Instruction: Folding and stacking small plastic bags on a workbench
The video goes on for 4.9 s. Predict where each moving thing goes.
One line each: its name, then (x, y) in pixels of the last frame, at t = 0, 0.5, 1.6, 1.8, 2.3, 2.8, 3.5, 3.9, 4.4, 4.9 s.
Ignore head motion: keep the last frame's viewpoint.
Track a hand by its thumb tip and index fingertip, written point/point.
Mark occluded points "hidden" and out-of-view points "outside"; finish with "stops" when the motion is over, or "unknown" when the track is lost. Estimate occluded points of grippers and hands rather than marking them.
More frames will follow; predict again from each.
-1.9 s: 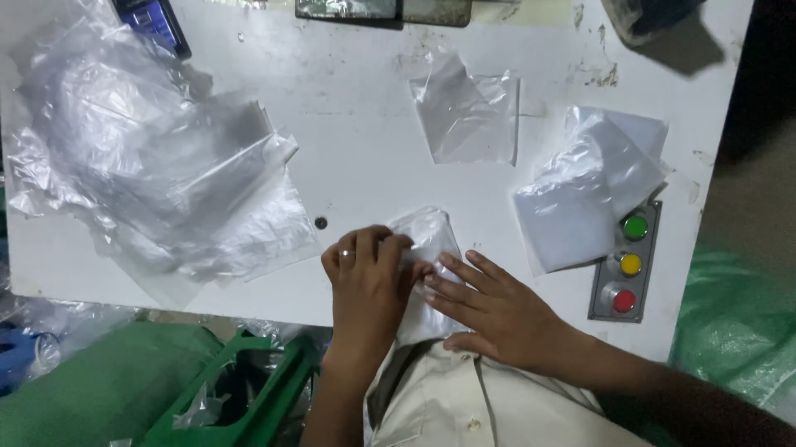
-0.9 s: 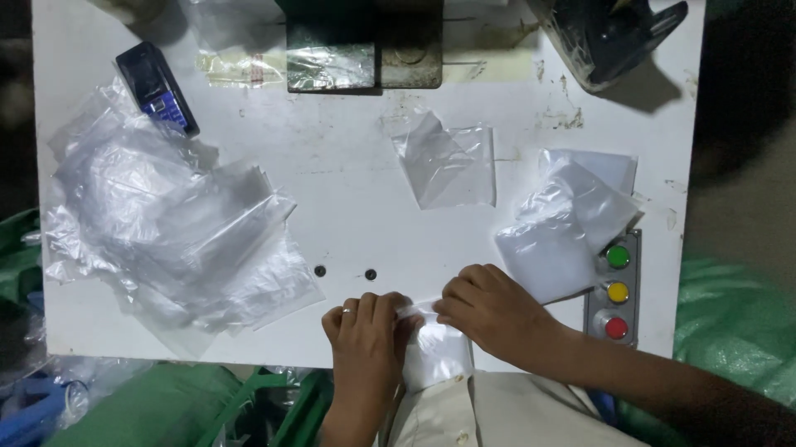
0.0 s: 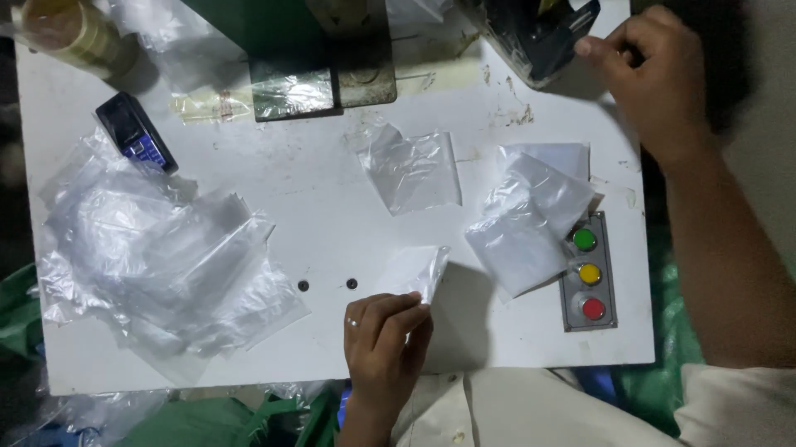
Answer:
small folded plastic packet: (410, 283) (447, 270) (550, 173) (733, 122) hidden hidden hidden hidden hidden hidden
stack of folded plastic packets: (532, 217) (532, 217) (544, 199) (717, 126) hidden hidden hidden hidden hidden hidden
bundle of white plastic bags: hidden hidden outside outside outside outside (503, 162) (505, 195) (480, 299) (455, 346)
bundle of shiny translucent bags: hidden hidden hidden hidden outside outside (369, 208) stops
left hand: (427, 310)/(424, 313) (467, 304)/(466, 302) (481, 272)/(480, 260) (474, 249)/(476, 242) (166, 74)/(189, 80) outside/(122, 3) (396, 199)/(322, 167) (497, 255)/(494, 251) (466, 344)/(466, 325) (423, 359)/(396, 352)
right hand: (585, 47)/(607, 59) (480, 293)/(500, 307) (563, 194)/(584, 164) (709, 123)/(723, 115) (495, 23)/(480, 14) (431, 8)/(460, 5) (537, 177)/(537, 157) (654, 258)/(604, 211) (512, 357)/(504, 257) (486, 374)/(468, 340)

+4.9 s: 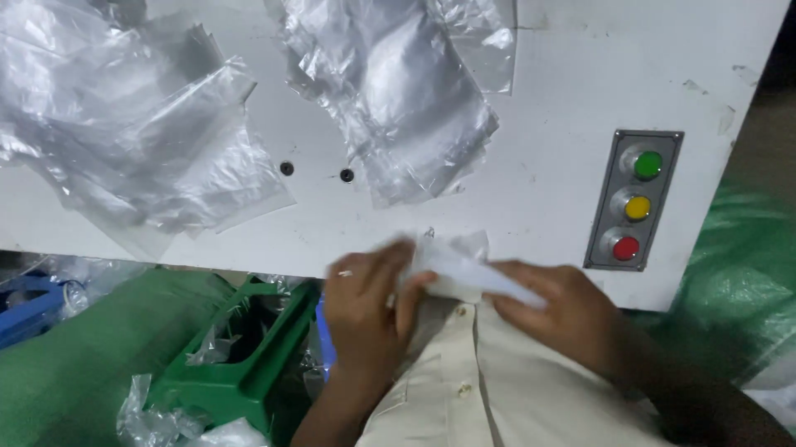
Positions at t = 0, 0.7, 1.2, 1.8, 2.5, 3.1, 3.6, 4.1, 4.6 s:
bundle of white plastic bags: (463, 271) (537, 225) (533, 232) (498, 252) (464, 244) (486, 227) (508, 191) (504, 205) (501, 252)
single clear plastic bag: hidden (198, 170) (231, 154) (198, 196) (417, 206) (491, 219) (516, 183) (506, 197) (502, 250)
left hand: (425, 280)/(393, 266) (261, 211)/(259, 218) (235, 190)/(218, 194) (204, 202)/(191, 200) (450, 224)/(447, 233) (586, 284)/(562, 276) (512, 231)/(525, 182) (489, 188)/(500, 177) (492, 230)/(482, 216)
right hand: (491, 306)/(478, 266) (492, 257)/(514, 212) (502, 257)/(531, 222) (475, 268)/(488, 207) (480, 283)/(457, 244) (531, 261)/(521, 231) (554, 221)/(561, 199) (490, 284)/(505, 250) (518, 247)/(521, 215)

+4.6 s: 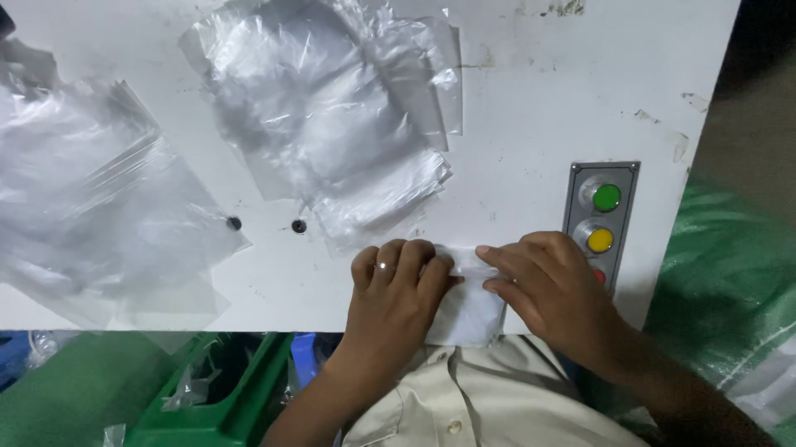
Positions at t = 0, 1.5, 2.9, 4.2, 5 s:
small creased clear bag: (427, 75) (427, 75) (427, 75) (397, 83) hidden
bundle of white plastic bags: (466, 296) (426, 279) (574, 130) stops
bundle of shiny translucent bags: (323, 118) (323, 118) (324, 134) (452, 383) (461, 332)
single clear plastic bag: (466, 296) (424, 283) (574, 130) stops
left hand: (455, 274)/(443, 261) (448, 349)/(437, 343) (417, 275)/(407, 250) (398, 429)/(431, 432) (420, 380)/(369, 410)
right hand: (485, 285)/(484, 255) outside (444, 243)/(419, 233) (408, 170)/(392, 129) (487, 350)/(480, 322)

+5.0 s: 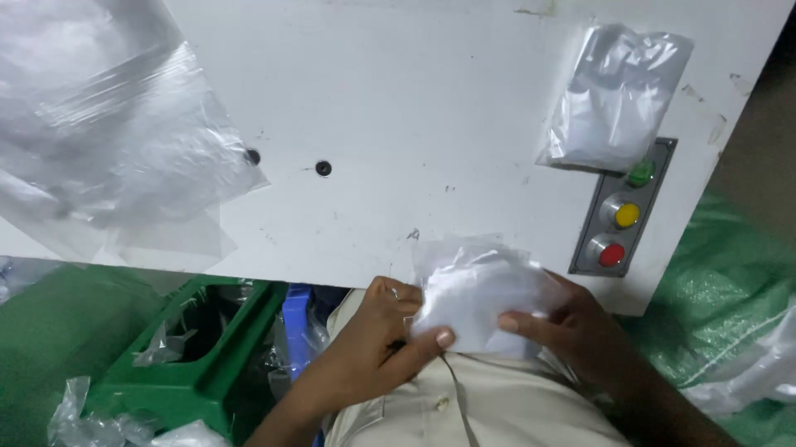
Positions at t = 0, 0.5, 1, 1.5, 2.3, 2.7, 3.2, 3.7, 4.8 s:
bundle of shiny translucent bags: (483, 298) (542, 241) (520, 231) (529, 231) (522, 236) (520, 243) (513, 246) (501, 246) (577, 215)
single clear plastic bag: hidden hidden hidden hidden hidden hidden (129, 180) (176, 144) (414, 215)
left hand: (452, 336)/(394, 364) (467, 312)/(410, 237) (219, 244)/(214, 249) (98, 193)/(132, 196) (117, 213)/(115, 227) (169, 211)/(176, 223) (46, 196)/(70, 210) (180, 160)/(174, 171) (416, 203)/(423, 182)
right hand: (501, 321)/(494, 295) (525, 270)/(569, 248) (489, 259)/(488, 251) (496, 256)/(506, 229) (493, 258)/(515, 212) (492, 267)/(505, 225) (485, 274)/(501, 216) (475, 274)/(493, 221) (538, 234)/(573, 180)

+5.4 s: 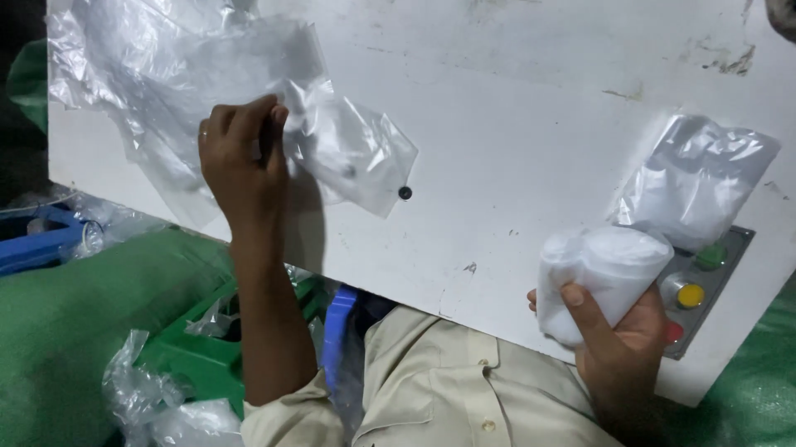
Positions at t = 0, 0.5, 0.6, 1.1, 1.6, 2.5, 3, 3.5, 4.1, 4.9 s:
bundle of shiny translucent bags: (601, 276) (577, 280) (575, 283) (498, 280) (487, 266) (516, 221) (506, 225) (598, 137) stops
single clear plastic bag: (348, 147) (346, 148) (358, 144) (438, 223) (454, 212) (524, 219) (508, 218) (598, 137) stops
bundle of shiny translucent bags: hidden hidden hidden hidden hidden hidden hidden hidden outside (458, 73)
left hand: (279, 111)/(275, 101) (376, 171)/(369, 183) (428, 196)/(377, 189) (483, 273)/(474, 267) (510, 246)/(497, 250) (526, 260)/(553, 220) (480, 210)/(500, 196) (437, 38)/(447, 45) outside (430, 60)/(428, 1)
right hand: (567, 288)/(601, 250) (550, 293)/(576, 252) (547, 295)/(574, 256) (491, 296)/(505, 254) (505, 314)/(488, 271) (572, 237)/(579, 212) (486, 312)/(490, 271) (619, 146)/(663, 54) outside outside

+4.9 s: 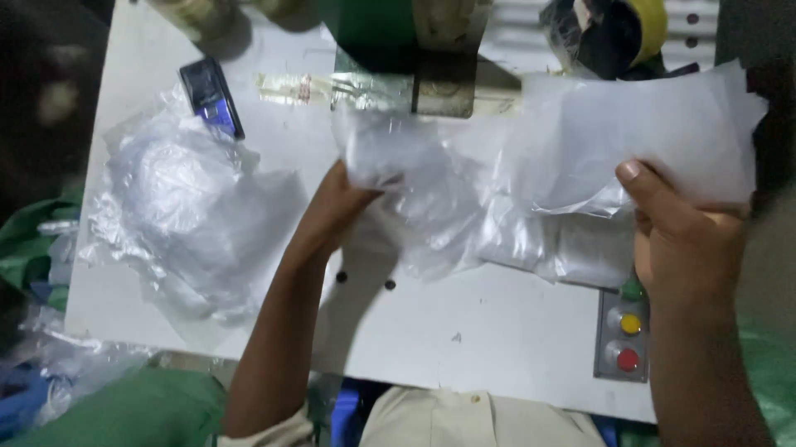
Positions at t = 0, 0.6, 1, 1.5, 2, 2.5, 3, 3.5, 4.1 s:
bundle of white plastic bags: (634, 143) (490, 379) (513, 337) (502, 344) (520, 333) (470, 334) (445, 334) (424, 332) (442, 335)
bundle of shiny translucent bags: (410, 192) (410, 214) stops
single clear plastic bag: hidden hidden hidden (284, 273) (296, 264) (412, 335) (413, 306) (438, 328) (438, 329)
left hand: (390, 191)/(381, 154) (470, 416)/(457, 431) (444, 389)/(391, 334) (381, 330)/(381, 332) (308, 293)/(287, 306) (388, 314)/(406, 335) (451, 348)/(438, 339) (494, 361)/(481, 352) (428, 320)/(419, 301)
right hand: (626, 165)/(662, 135) (540, 388)/(529, 332) (522, 355)/(526, 336) (486, 358)/(478, 346) (497, 343)/(512, 302) (462, 343)/(463, 324) (456, 353)/(449, 322) (491, 371)/(456, 336) (456, 319)/(446, 297)

